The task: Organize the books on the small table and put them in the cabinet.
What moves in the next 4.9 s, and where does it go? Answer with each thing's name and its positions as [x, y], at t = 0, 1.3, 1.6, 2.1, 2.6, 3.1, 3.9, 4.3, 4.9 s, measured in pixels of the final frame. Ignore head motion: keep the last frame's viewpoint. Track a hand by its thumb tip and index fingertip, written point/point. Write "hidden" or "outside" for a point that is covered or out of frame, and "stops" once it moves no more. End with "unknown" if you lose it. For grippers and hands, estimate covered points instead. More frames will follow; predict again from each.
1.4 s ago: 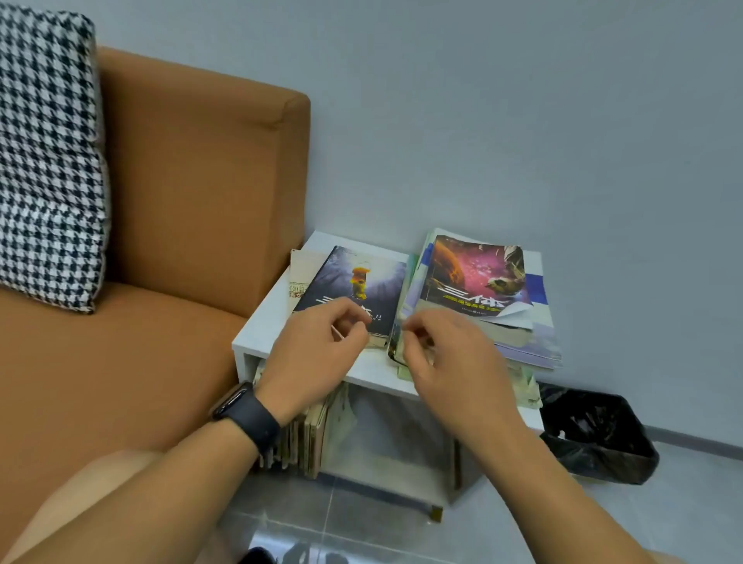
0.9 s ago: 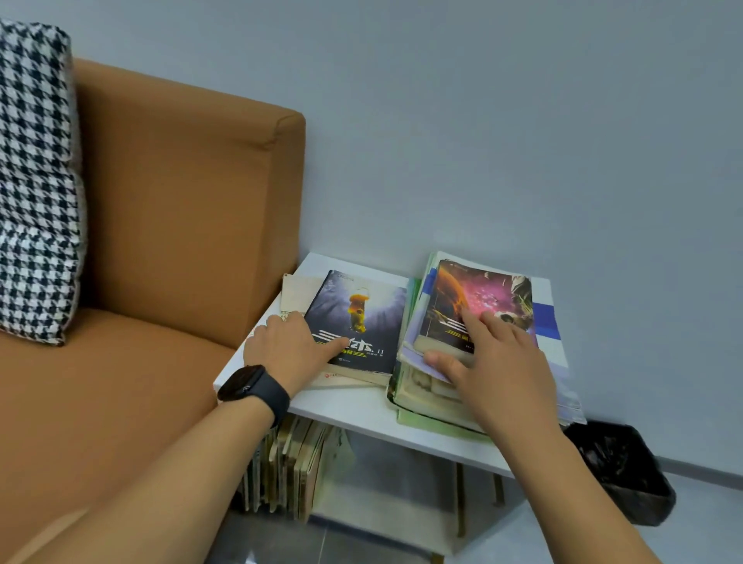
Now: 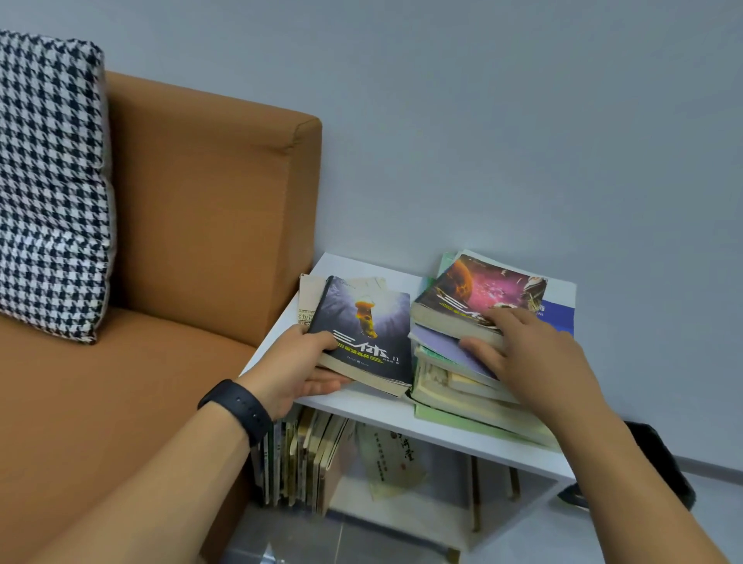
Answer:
dark blue paperback novel: [363, 333] [389, 323] [391, 271] [284, 204] [318, 243] [267, 449] outside outside hidden
pink space-cover paperback novel: [482, 298] [329, 333] [319, 289] [305, 290] [317, 321] [345, 403] outside outside outside
thin cream calligraphy booklet: [389, 459] [389, 459] [389, 459] [389, 459] [389, 459] [389, 459] [389, 459] [406, 495] [406, 519]
left hand: [336, 342]/[339, 336] [317, 339]/[314, 355] [301, 318]/[299, 310] [330, 312]/[291, 287] [327, 310]/[279, 261] [317, 330]/[309, 311] outside outside/[332, 562] outside/[321, 552]
right hand: [466, 338]/[484, 316] [321, 397]/[368, 385] [340, 346]/[367, 320] [343, 326]/[364, 277] [332, 328]/[368, 288] [364, 406]/[374, 359] [381, 541]/[384, 522] [378, 519]/[396, 497] [404, 509]/[405, 506]

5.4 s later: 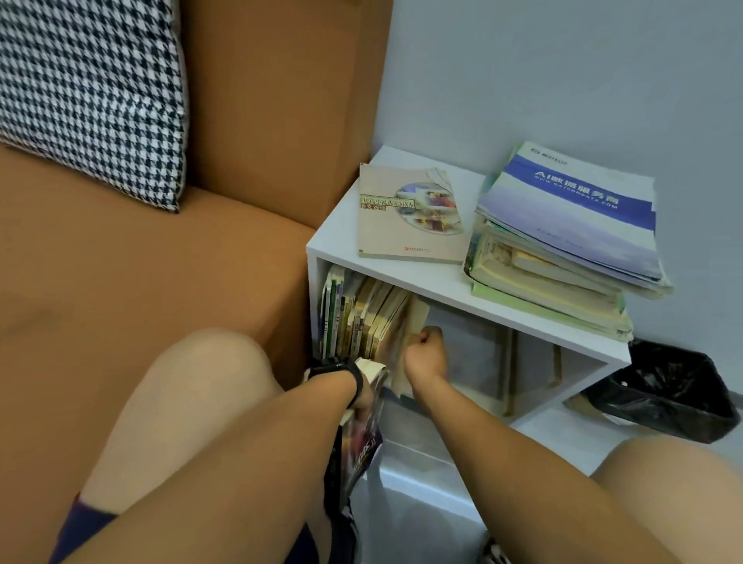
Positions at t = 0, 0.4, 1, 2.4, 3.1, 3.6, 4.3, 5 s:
pink space-cover paperback novel: [361, 436] [357, 429] [358, 432] [423, 358] hidden hidden hidden hidden
thin cream calligraphy booklet: [409, 343] [388, 348] [397, 312] hidden hidden hidden hidden hidden
thin pinkish-tan books: [392, 326] [392, 326] [378, 326] [477, 382] [407, 358] [407, 356] hidden hidden
left hand: [361, 417]/[349, 403] [357, 414]/[346, 393] [356, 414]/[342, 393] [438, 334]/[407, 329] [397, 316]/[396, 313] [403, 360]/[416, 333] [405, 353]/[420, 334] [469, 336]/[470, 338]
right hand: [420, 341]/[419, 337] [396, 336]/[390, 345] [380, 308]/[387, 320] [483, 359]/[491, 362] [414, 301]/[411, 322] [440, 321]/[411, 335] [413, 352]/[404, 354] [453, 359]/[452, 367]

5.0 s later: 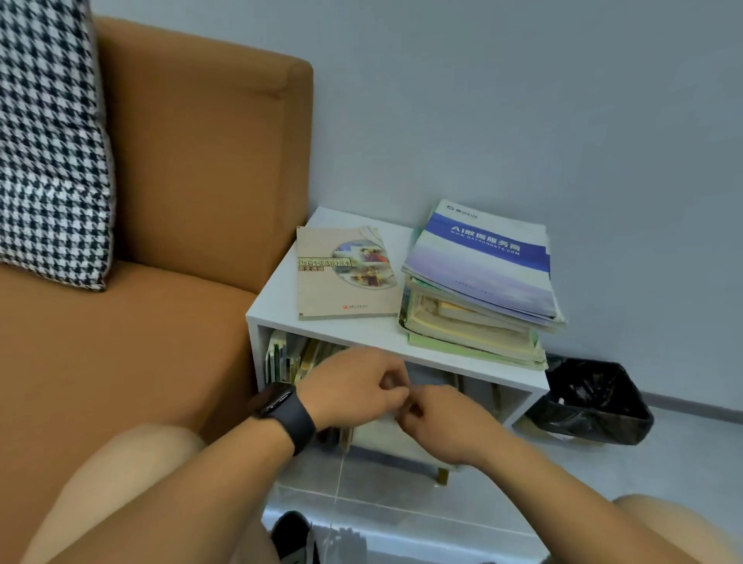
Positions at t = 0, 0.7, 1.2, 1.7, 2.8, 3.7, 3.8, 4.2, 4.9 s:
bundle of blue-and-white and green brochures: [485, 258] [482, 258] [492, 254] [456, 270] [462, 276] [456, 275] [451, 285] [460, 292] [460, 295]
left hand: [408, 389]/[410, 389] [389, 303]/[403, 297] [393, 285]/[402, 282] [396, 250]/[417, 258] [411, 286]/[402, 269] [417, 294]/[427, 263] [421, 294]/[429, 266] [433, 292]/[435, 269] [408, 275]/[412, 270]
right hand: [398, 412]/[399, 419] [436, 294]/[460, 260] [468, 267]/[470, 257] [434, 309]/[437, 295] [482, 273]/[488, 288] [504, 288]/[514, 276] [504, 299]/[523, 284] [525, 301]/[527, 315] [528, 291]/[543, 299]

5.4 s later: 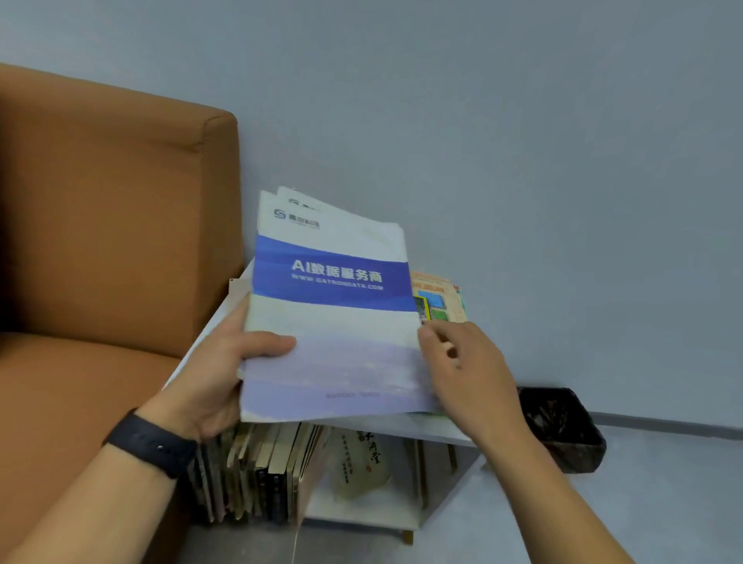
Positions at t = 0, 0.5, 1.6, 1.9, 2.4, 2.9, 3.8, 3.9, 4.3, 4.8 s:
bundle of blue-and-white and green brochures: [334, 308] [240, 246] [273, 272] [254, 274] [273, 297] [336, 515] outside outside outside outside
thin cream calligraphy booklet: [362, 462] [362, 462] [362, 462] [362, 462] [362, 462] [362, 462] [362, 462] [369, 483] [382, 489] [333, 467]
left hand: [300, 352]/[301, 288] [216, 310]/[203, 251] [224, 305]/[188, 268] [206, 298]/[140, 248] [224, 310]/[188, 280] [284, 467]/[302, 448] outside outside outside [278, 547]/[280, 550]
right hand: [428, 328]/[420, 334] [362, 367]/[375, 330] [321, 299]/[325, 284] [298, 298]/[338, 265] [323, 325]/[346, 288] [386, 481]/[376, 446] [338, 524]/[348, 482] [338, 514]/[362, 493] [367, 516]/[383, 489] [343, 497]/[342, 503]

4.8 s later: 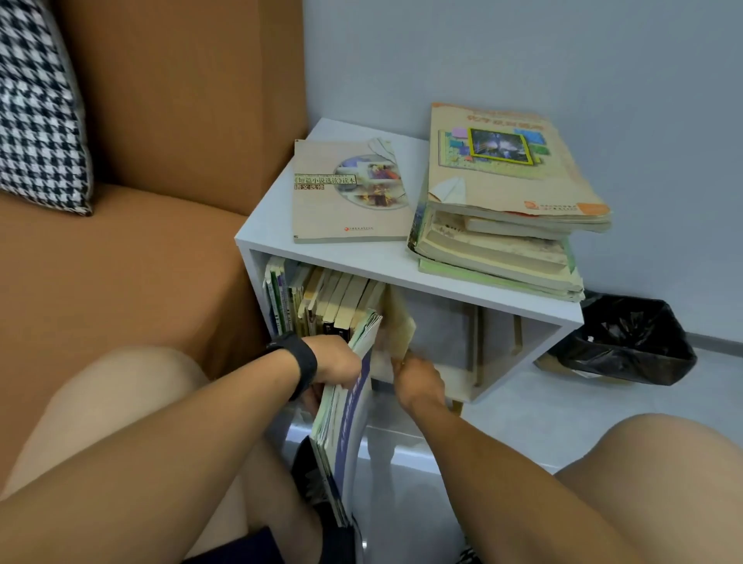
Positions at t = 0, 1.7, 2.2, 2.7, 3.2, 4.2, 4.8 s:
dark blue paperback novel: [332, 302] hidden [358, 332] [344, 343] [343, 346] [339, 352] [343, 345]
pink space-cover paperback novel: [348, 306] hidden [372, 338] [358, 347] stops
bundle of blue-and-white and green brochures: [346, 413] hidden [298, 406] [277, 376] [301, 356] [292, 368] [290, 362]
thin cream calligraphy booklet: [396, 326] hidden hidden hidden [444, 331] stops
bunch of worn yellowish books: [310, 300] hidden [351, 320] [326, 330] [342, 345] [333, 329] [328, 335]

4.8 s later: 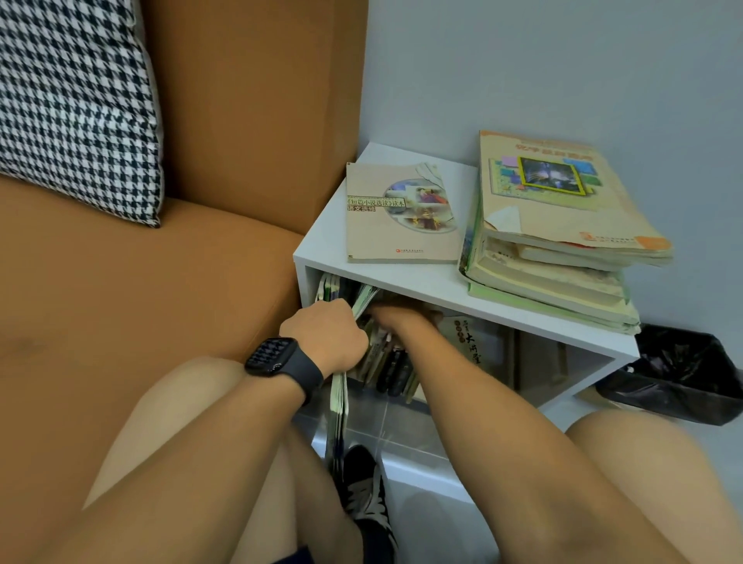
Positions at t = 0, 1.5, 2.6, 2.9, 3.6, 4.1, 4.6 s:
dark blue paperback novel: [389, 364] [436, 384] [400, 346] [396, 348] [384, 341] stops
pink space-cover paperback novel: [402, 369] [449, 391] [414, 349] [409, 350] [398, 345] stops
bundle of blue-and-white and green brochures: [341, 378] [371, 329] [344, 341] [342, 344] [337, 320] stops
thin cream calligraphy booklet: [464, 342] [464, 342] [464, 342] [464, 342] [464, 342] [464, 342] [475, 362]
thin pinkish-tan books: hidden hidden [432, 361] [427, 357] [423, 348] [418, 340] [418, 340]
bunch of worn yellowish books: [373, 352] [441, 375] [406, 350] [402, 357] [396, 327] [381, 311] [381, 311]
left hand: [344, 326]/[341, 331] [384, 346]/[375, 337] [375, 323]/[372, 327] [368, 331]/[362, 327] [343, 331]/[339, 289] [412, 337]/[405, 309] [456, 398]/[465, 397]
right hand: [365, 305]/[371, 316] [402, 311]/[436, 319] [405, 299]/[427, 304] [419, 314]/[421, 325] [424, 341]/[407, 353] [431, 355]/[428, 363] [446, 411]/[473, 385]

